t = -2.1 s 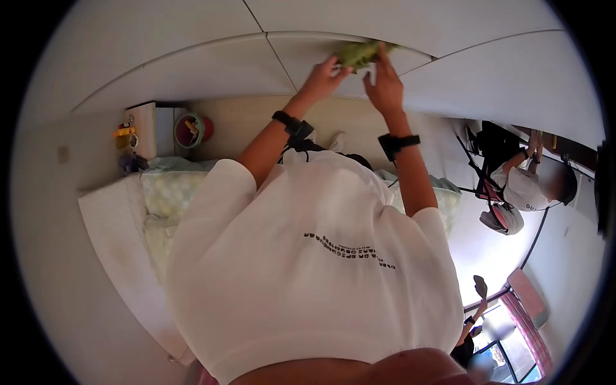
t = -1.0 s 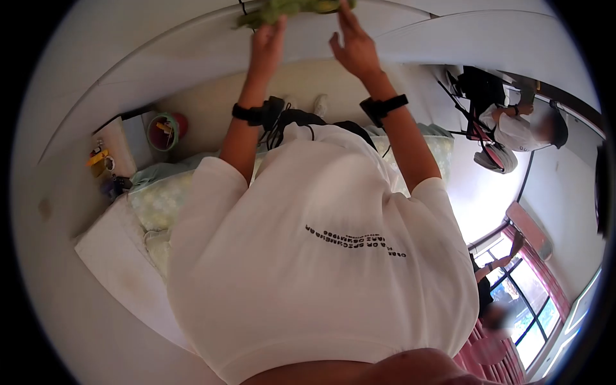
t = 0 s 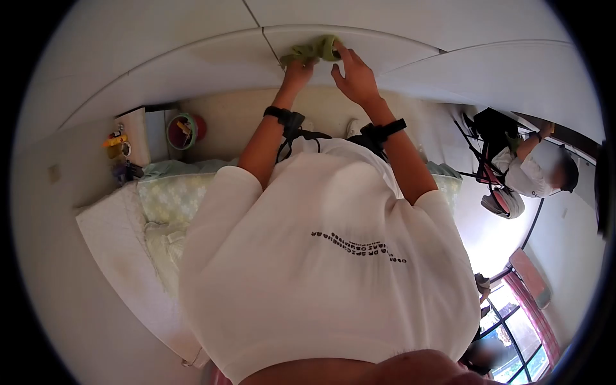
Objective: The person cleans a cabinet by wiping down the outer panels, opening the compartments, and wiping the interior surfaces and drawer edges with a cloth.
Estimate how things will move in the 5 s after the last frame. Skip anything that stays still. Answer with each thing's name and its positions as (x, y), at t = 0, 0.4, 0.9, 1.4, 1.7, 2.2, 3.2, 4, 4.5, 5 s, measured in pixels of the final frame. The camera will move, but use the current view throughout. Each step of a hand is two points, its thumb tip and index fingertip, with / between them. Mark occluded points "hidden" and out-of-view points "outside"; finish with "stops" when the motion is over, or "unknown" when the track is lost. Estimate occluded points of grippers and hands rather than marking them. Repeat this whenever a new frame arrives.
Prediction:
green cleaning cloth: (314, 50) (420, 65) (488, 77) (534, 85) (524, 93) (485, 91) (421, 94) (417, 85) (435, 89) (404, 81)
left hand: (312, 55)/(310, 54) (408, 71)/(407, 70) (477, 101)/(480, 91) (459, 33)/(475, 24) (458, 28)/(477, 24) (488, 41)/(506, 20) (465, 45)/(475, 39) (462, 43)/(475, 39) (463, 43)/(474, 38) (434, 42)/(453, 43)
right hand: (335, 65)/(339, 38) (409, 79)/(428, 56) (474, 93)/(486, 80) (528, 81)/(540, 93) (510, 89)/(521, 94) (452, 88)/(457, 85) (417, 96)/(419, 95) (405, 94)/(406, 86) (426, 95)/(429, 88) (391, 91)/(395, 81)

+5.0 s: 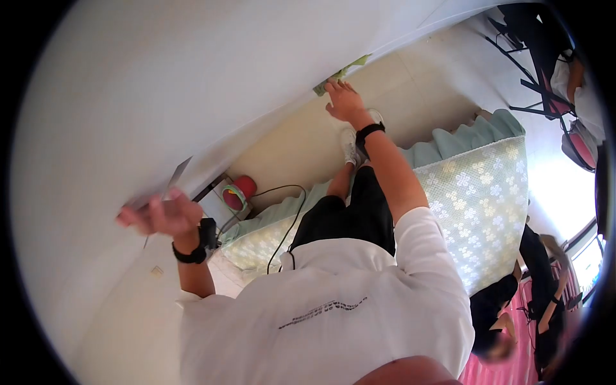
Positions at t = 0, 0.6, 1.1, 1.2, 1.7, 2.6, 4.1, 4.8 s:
green cleaning cloth: (342, 74) (432, 49) (309, 196) (311, 208) (211, 182) (174, 216) (160, 239) (152, 240)
left hand: (166, 189)/(156, 189) (186, 196)/(170, 185) (176, 212)/(162, 203) (174, 218)/(159, 209) (175, 222)/(156, 217) (210, 201)/(216, 180) (168, 239)/(152, 239) (154, 250)/(146, 249)
right hand: (332, 103)/(330, 86) (415, 91)/(419, 78) (330, 202)/(330, 180) (315, 208)/(312, 193) (217, 191)/(203, 173) (178, 223)/(162, 206) (154, 247)/(158, 227) (161, 235)/(153, 227)

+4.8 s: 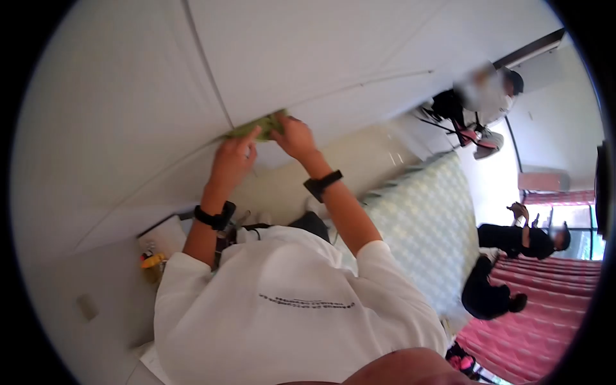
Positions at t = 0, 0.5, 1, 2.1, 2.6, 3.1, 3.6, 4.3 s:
green cleaning cloth: (258, 128) (252, 137) (246, 140) (361, 46) (331, 94) (255, 115) (240, 140) (248, 142)
left hand: (245, 145)/(250, 124) (143, 127)/(152, 123) (145, 130)/(153, 126) (152, 133)/(155, 133) (146, 135)/(151, 133) (145, 134)/(152, 134) (219, 164)/(226, 154) (225, 175)/(224, 159)
right hand: (271, 133)/(276, 113) (264, 134)/(266, 123) (255, 139)/(258, 127) (367, 30)/(393, 19) (322, 80)/(347, 70) (241, 132)/(220, 129) (256, 141)/(252, 135) (260, 132)/(261, 145)

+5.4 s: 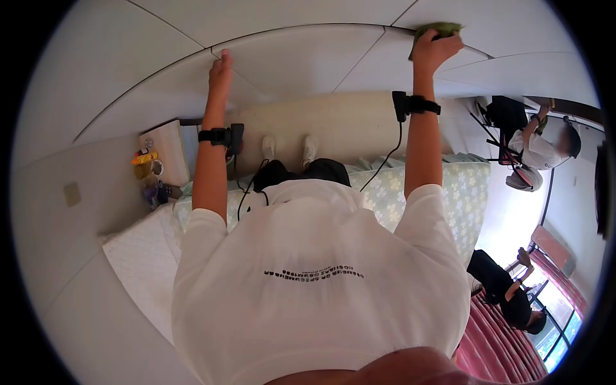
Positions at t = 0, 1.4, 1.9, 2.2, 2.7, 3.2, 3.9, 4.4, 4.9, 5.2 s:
green cleaning cloth: (435, 35) (473, 14) outside (440, 48) (444, 32) (390, 2) outside (495, 50) (504, 9) (495, 52)
left hand: (224, 50)/(229, 57) outside unknown
right hand: (436, 32)/(450, 33) (482, 9)/(498, 12) outside (444, 38)/(454, 42) (441, 25)/(454, 24) (399, 1)/outside unknown

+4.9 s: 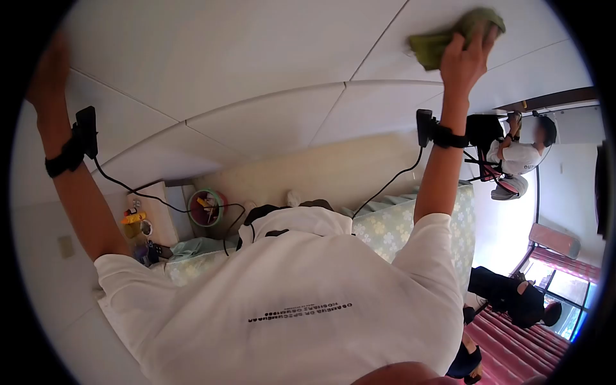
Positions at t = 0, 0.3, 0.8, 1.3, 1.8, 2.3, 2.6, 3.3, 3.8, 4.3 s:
green cleaning cloth: (454, 38) (454, 81) (445, 70) (448, 68) (466, 75) (471, 78) (494, 41) (426, 76) (502, 50) (95, 47)
right hand: (450, 28)/(471, 12) (463, 70)/(473, 70) (444, 58)/(469, 49) (457, 59)/(472, 50) (474, 69)/(484, 64) (476, 70)/(483, 70) (499, 38)/(506, 39) (424, 82)/(433, 69) (529, 37)/(537, 51) unknown

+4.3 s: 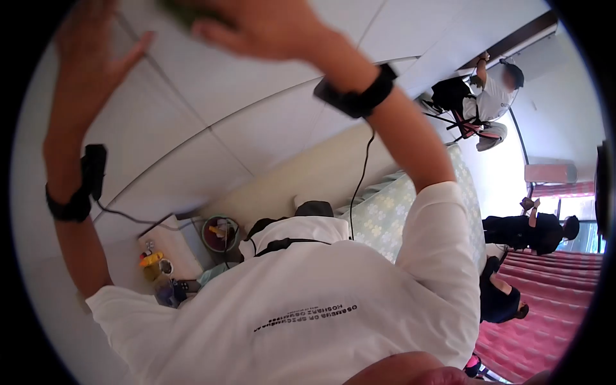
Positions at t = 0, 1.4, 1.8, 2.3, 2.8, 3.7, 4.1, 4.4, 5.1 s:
green cleaning cloth: (193, 12) (49, 243) (107, 219) (148, 188) (160, 183) (182, 174) (263, 127) (259, 130) (303, 96)
left hand: (125, 30)/outside (40, 230)/(38, 231) (93, 216)/(100, 224) (140, 188)/(139, 193) unknown
right hand: (210, 4)/outside outside unknown

